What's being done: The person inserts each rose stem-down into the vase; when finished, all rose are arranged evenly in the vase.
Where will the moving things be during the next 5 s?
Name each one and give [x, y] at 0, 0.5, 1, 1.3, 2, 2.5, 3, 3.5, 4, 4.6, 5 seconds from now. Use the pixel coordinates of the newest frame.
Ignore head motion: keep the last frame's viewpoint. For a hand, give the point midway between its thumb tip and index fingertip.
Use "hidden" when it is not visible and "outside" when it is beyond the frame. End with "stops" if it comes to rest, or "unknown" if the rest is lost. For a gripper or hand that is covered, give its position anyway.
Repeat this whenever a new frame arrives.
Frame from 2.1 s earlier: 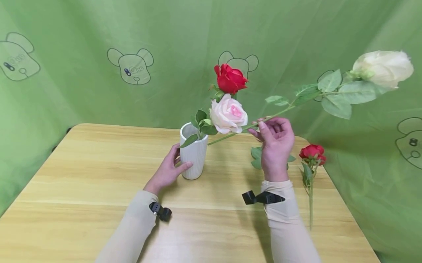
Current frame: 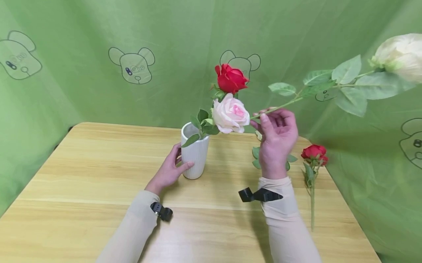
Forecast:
cream rose with pinkish center: [398, 58] [388, 42] [362, 42] [344, 44] [290, 39] [294, 73] [258, 80] [255, 79] [232, 81] [237, 85] [237, 85]
right hand: [274, 112] [262, 114] [252, 117] [243, 121] [229, 124] [229, 125] [224, 127] [236, 124] [227, 126] [238, 132] [259, 145]

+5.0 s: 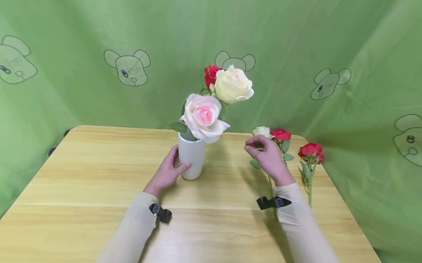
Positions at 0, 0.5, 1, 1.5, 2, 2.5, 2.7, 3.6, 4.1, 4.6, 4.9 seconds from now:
white rose: [262, 132] [262, 132] [262, 132] [262, 134] [262, 131] [265, 116] [267, 111] [284, 76] [286, 68] [272, 62] [273, 58]
right hand: [256, 144] [276, 159] [281, 177] [280, 183] [281, 180] [280, 175] [279, 173] [269, 154] [267, 149] [265, 145] [261, 144]

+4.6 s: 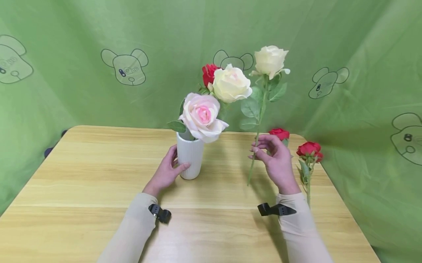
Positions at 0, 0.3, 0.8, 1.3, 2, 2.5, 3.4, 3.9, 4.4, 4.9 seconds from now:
white rose: [271, 61] [272, 57] [295, 45] [300, 34] [342, 52] [357, 57] [379, 68] [380, 65] [369, 36] [328, 37]
right hand: [264, 145] [259, 143] [254, 136] [252, 129] [254, 121] [261, 117] [268, 111] [263, 108] [250, 107] [240, 115]

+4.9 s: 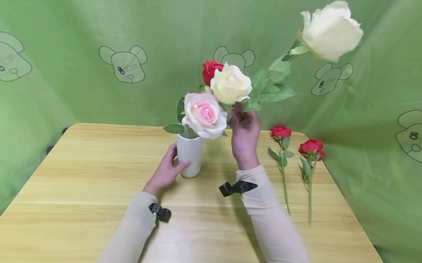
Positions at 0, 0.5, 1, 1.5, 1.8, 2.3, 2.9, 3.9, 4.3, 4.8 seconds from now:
white rose: [332, 31] [290, 25] [259, 37] [263, 61] [242, 68] [255, 70] [242, 70] stops
right hand: [240, 113] [233, 112] [226, 118] [230, 113] [220, 118] [225, 120] [222, 119] [239, 134] [269, 146] [295, 170]

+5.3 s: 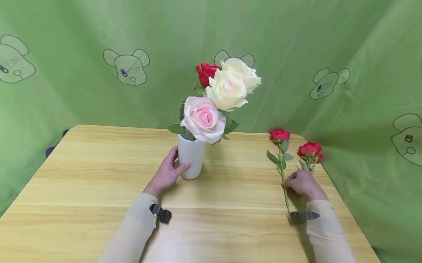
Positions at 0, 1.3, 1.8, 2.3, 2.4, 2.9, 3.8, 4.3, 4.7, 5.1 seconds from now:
red rose: [280, 136] [299, 88] [334, 68] [338, 73] [347, 81] [371, 134] [391, 97] [386, 87] [372, 71] [339, 59]
right hand: [294, 184] [281, 156] [274, 146] [267, 139] [266, 138] [262, 134] [262, 126] [256, 120] [245, 120] [240, 118]

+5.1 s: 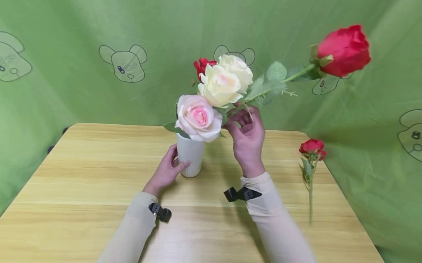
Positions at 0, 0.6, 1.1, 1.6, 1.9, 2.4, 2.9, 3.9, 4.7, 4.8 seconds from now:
red rose: [344, 52] [305, 49] [285, 88] [289, 99] [290, 100] [270, 85] [253, 91] [246, 100] stops
right hand: [239, 115] [229, 120] [220, 126] [230, 125] [237, 121] [230, 121] [223, 122] [228, 132] [270, 143] [276, 145]

